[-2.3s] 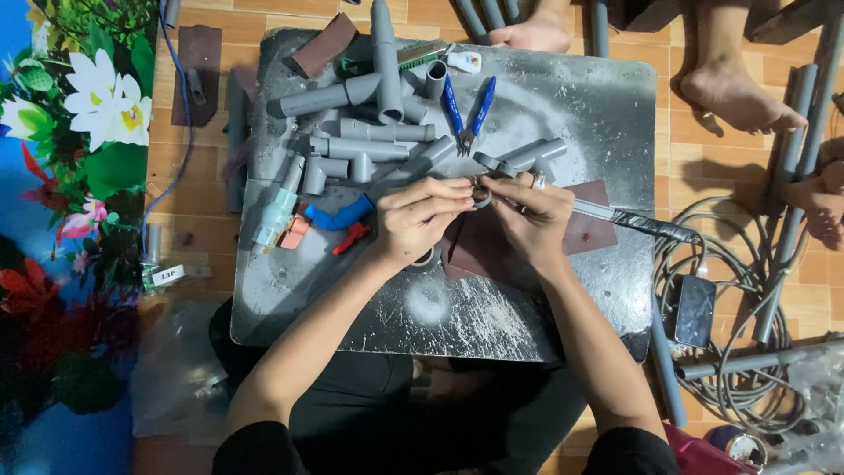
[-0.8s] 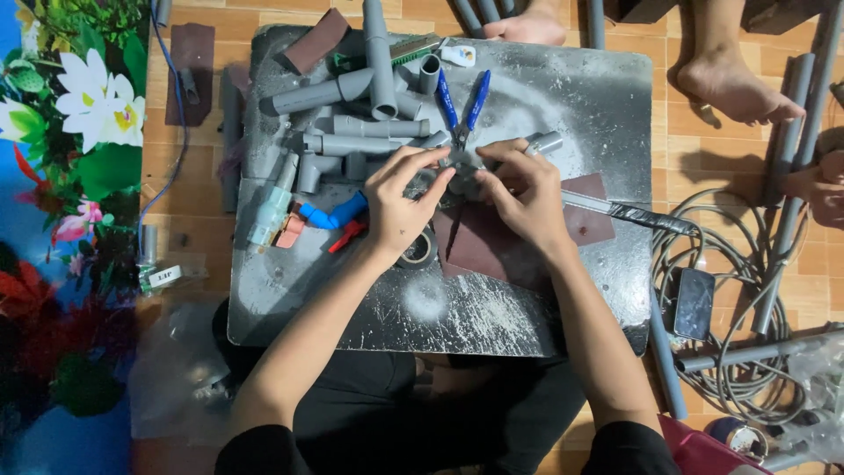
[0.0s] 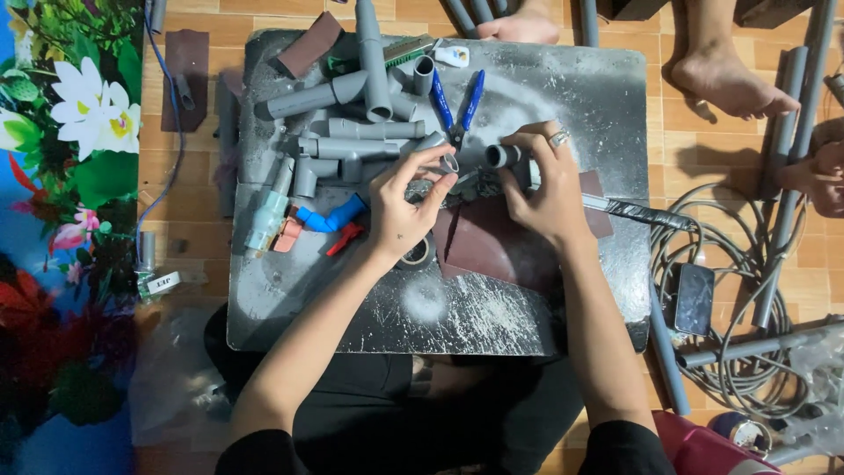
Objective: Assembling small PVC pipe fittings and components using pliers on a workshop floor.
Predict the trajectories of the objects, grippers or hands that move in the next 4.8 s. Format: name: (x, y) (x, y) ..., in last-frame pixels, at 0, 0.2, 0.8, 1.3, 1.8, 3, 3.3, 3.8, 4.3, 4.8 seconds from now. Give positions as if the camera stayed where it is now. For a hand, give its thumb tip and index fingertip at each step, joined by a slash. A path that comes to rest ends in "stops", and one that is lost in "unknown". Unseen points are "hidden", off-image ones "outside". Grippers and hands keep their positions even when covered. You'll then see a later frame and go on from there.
grey PVC tee fitting: (517, 160) (515, 163) (495, 178) (485, 202) (484, 207) (485, 206) (478, 197) stops
small thin grey PVC ring: (450, 164) (454, 170) (456, 175) (462, 185) (463, 190) (461, 178) (451, 180) (449, 193) (447, 184) (451, 189)
left hand: (454, 174)/(448, 146) (462, 175)/(453, 163) (466, 181)/(452, 167) (462, 183)/(455, 183) (467, 189)/(456, 192) (454, 180)/(462, 177) (465, 186)/(460, 168) (461, 192)/(459, 179) (459, 186)/(461, 168) (456, 186)/(463, 162)
right hand: (502, 169)/(504, 141) (495, 172)/(501, 140) (473, 184)/(486, 151) (481, 192)/(459, 173) (474, 191)/(454, 180) (481, 176)/(467, 174) (471, 187)/(476, 158) (476, 195)/(465, 164) (474, 193)/(466, 155) (464, 197)/(465, 163)

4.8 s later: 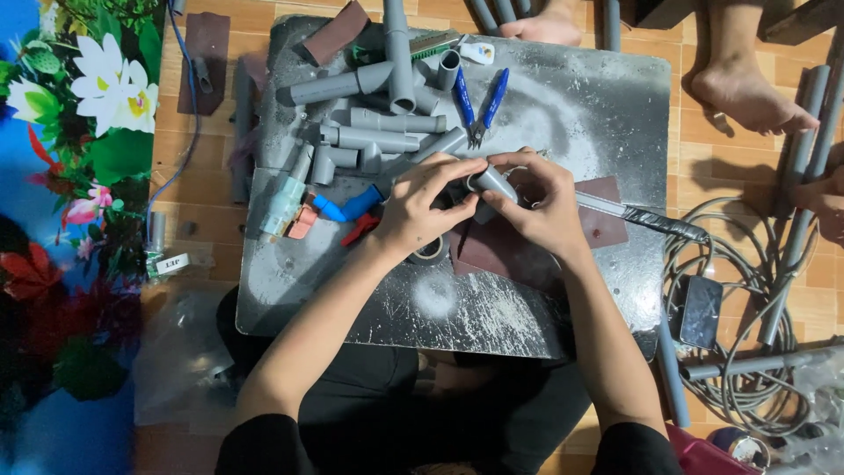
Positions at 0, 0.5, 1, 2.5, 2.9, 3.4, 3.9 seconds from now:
grey PVC tee fitting: (497, 189) (505, 176) (506, 168) (521, 168) stops
small thin grey PVC ring: (473, 183) (464, 175) (459, 168) (463, 170) (469, 181) hidden hidden
left hand: (478, 181)/(489, 156) (478, 180)/(458, 141) (472, 172)/(455, 139) (474, 172)/(471, 154) (480, 183)/(472, 171) (481, 171)/(479, 159) (483, 181)/(481, 170)
right hand: (483, 193)/(487, 159) (485, 192)/(510, 151) (498, 171)/(507, 149) (496, 179)/(523, 143) (492, 187)/(517, 151) (496, 187)/(522, 150) (503, 184)/(524, 151)

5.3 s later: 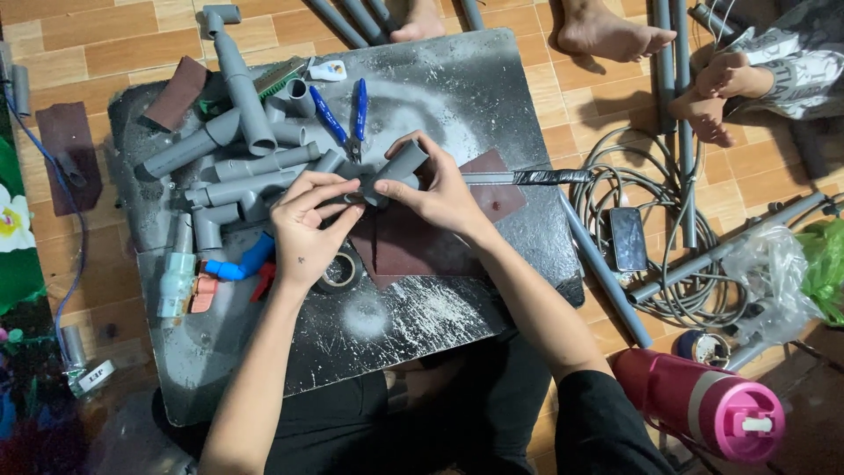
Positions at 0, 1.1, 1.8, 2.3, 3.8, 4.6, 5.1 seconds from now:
small thin grey PVC ring: (356, 197) (370, 201) (371, 204) (373, 207) (368, 203) (363, 195) hidden
left hand: (360, 204)/(357, 179) (382, 205)/(369, 181) (379, 210)/(373, 182) (389, 213)/(372, 192) (383, 207)/(364, 187) (377, 200)/(359, 185) (357, 187)/(356, 190)
right hand: (376, 184)/(387, 154) (380, 197)/(388, 143) (380, 198)/(381, 145) (376, 194)/(377, 144) (381, 188)/(395, 146) (391, 178)/(416, 136) (374, 196)/(409, 172)

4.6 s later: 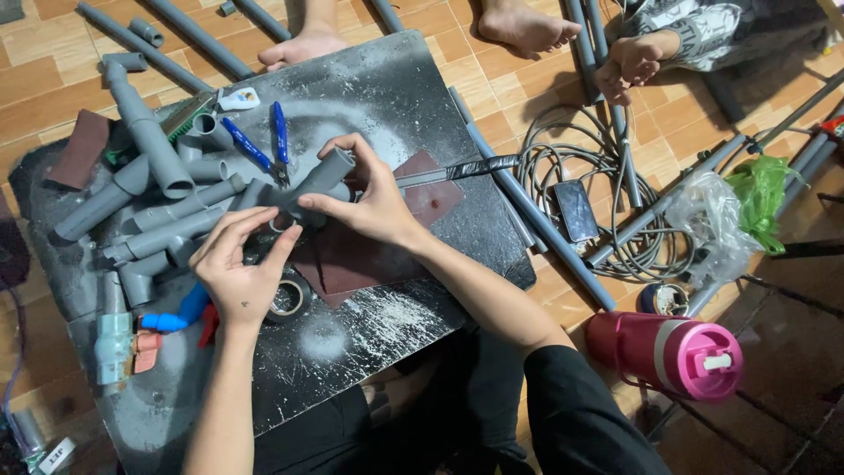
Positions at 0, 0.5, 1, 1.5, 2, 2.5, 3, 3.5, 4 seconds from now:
grey PVC tee fitting: (320, 183) (315, 200) (315, 202) (318, 222) (318, 226) (311, 224) (311, 225) (308, 227) (308, 233)
left hand: (297, 223)/(275, 211) (272, 213)/(273, 217) (277, 214)/(271, 217) (281, 213)/(276, 219) (288, 216)/(275, 223) (287, 218)/(272, 226) (280, 219)/(270, 218) (276, 222)/(272, 220) (275, 224)/(270, 228)
right hand: (305, 199)/(323, 152) (290, 220)/(321, 189) (292, 221)/(290, 199) (302, 238)/(269, 201) (302, 232)/(277, 211) (298, 234)/(269, 210) (297, 230)/(270, 201) (297, 226)/(267, 212) (294, 231)/(264, 218)

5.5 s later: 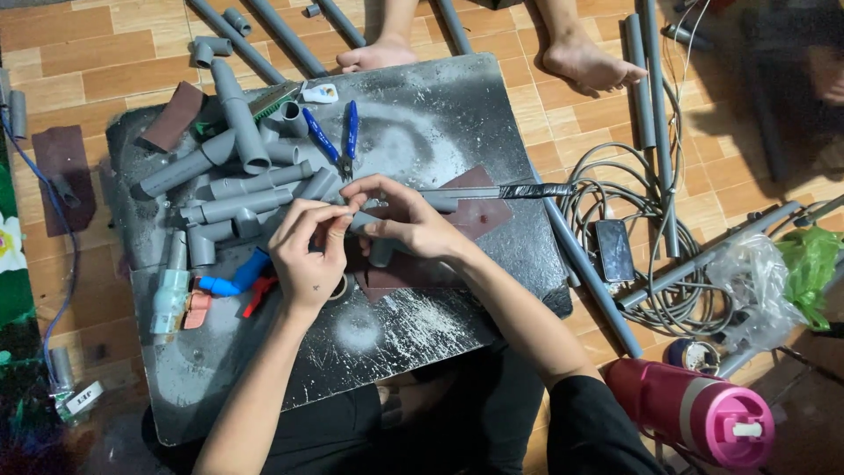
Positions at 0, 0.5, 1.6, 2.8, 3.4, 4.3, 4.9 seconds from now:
grey PVC tee fitting: (377, 234) (386, 237) (384, 208) (386, 212) stops
left hand: (347, 205)/(349, 210) (357, 210)/(357, 215) (355, 213)/(347, 199) (359, 212)/(352, 205) (359, 215)/(338, 203) (352, 213)/(332, 201) (347, 212)/(328, 203)
right hand: (368, 225)/(345, 195) (377, 228)/(345, 202) (366, 213)/(360, 192) (364, 201)/(394, 229) (354, 221)/(366, 222) (356, 216)/(355, 206) (359, 217)/(359, 201)

